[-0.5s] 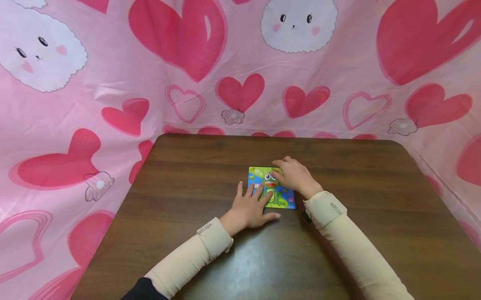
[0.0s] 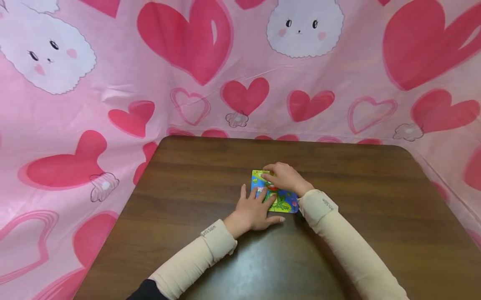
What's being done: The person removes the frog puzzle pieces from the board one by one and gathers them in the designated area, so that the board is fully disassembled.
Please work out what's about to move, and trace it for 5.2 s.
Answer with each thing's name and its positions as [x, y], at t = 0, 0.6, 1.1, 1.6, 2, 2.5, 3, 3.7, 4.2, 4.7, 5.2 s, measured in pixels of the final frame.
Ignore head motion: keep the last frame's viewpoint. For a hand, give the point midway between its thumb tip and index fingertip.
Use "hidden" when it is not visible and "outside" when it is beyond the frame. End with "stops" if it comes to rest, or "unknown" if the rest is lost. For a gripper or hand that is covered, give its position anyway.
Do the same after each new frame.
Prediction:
green and blue corner puzzle piece: [259, 176] [259, 176] [258, 175] [259, 175] [259, 175] [259, 175] [259, 174] [292, 163] [319, 163] [321, 167] [318, 174]
right hand: [263, 174] [260, 174] [265, 174] [266, 173] [264, 172] [263, 171] [262, 169] [293, 156] [320, 157] [321, 161] [319, 168]

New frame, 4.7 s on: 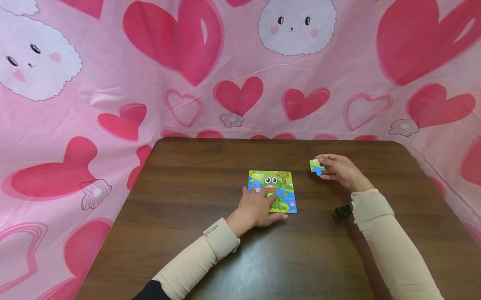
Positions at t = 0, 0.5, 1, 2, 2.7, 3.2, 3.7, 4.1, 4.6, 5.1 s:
green and blue corner puzzle piece: [317, 167] [314, 174] stops
right hand: [318, 160] [316, 167] [317, 170] [324, 170] [318, 163] [293, 163] [276, 166] [273, 167] [271, 171] [268, 175]

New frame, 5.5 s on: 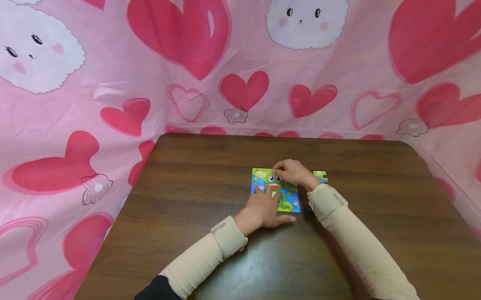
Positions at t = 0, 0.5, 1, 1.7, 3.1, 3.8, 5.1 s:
frog eyes puzzle piece: [274, 176] [274, 176] [274, 175] [274, 175] [279, 161] [298, 158] [348, 163]
right hand: [273, 173] [274, 172] [275, 171] [277, 171] [282, 156] [303, 151] [356, 157]

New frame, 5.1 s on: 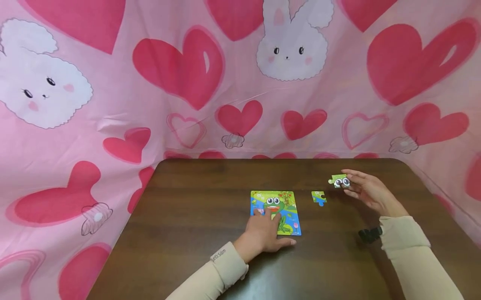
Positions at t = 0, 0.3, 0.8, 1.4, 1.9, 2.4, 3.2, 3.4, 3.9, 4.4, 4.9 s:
frog eyes puzzle piece: [340, 181] [343, 182] [347, 190] [345, 196] stops
right hand: [349, 174] [351, 176] [354, 184] [350, 192] [356, 194] [358, 192] [343, 178] [332, 177] [302, 180] [290, 185] [286, 189]

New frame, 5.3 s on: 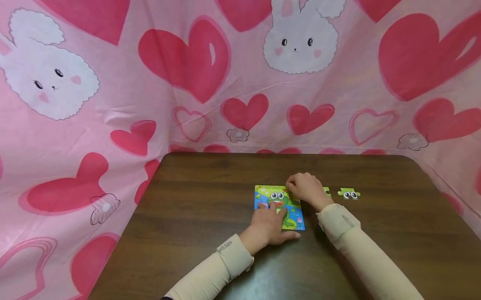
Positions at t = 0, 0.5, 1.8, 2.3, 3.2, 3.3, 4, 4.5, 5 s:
green corner puzzle piece with tree: [291, 194] [290, 194] [290, 193] [291, 189] [320, 178] [329, 177] hidden hidden [374, 191]
right hand: [287, 186] [287, 186] [289, 189] [292, 181] [322, 169] [332, 168] unknown

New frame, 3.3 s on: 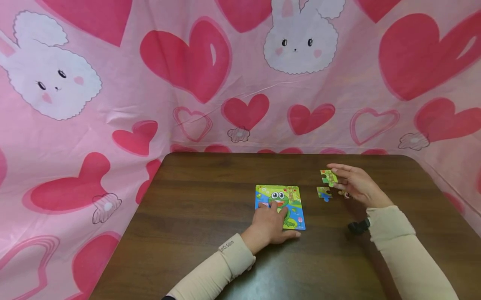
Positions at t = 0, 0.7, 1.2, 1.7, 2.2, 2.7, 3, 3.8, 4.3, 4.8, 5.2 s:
green corner puzzle piece with tree: [329, 177] hidden hidden [374, 191] stops

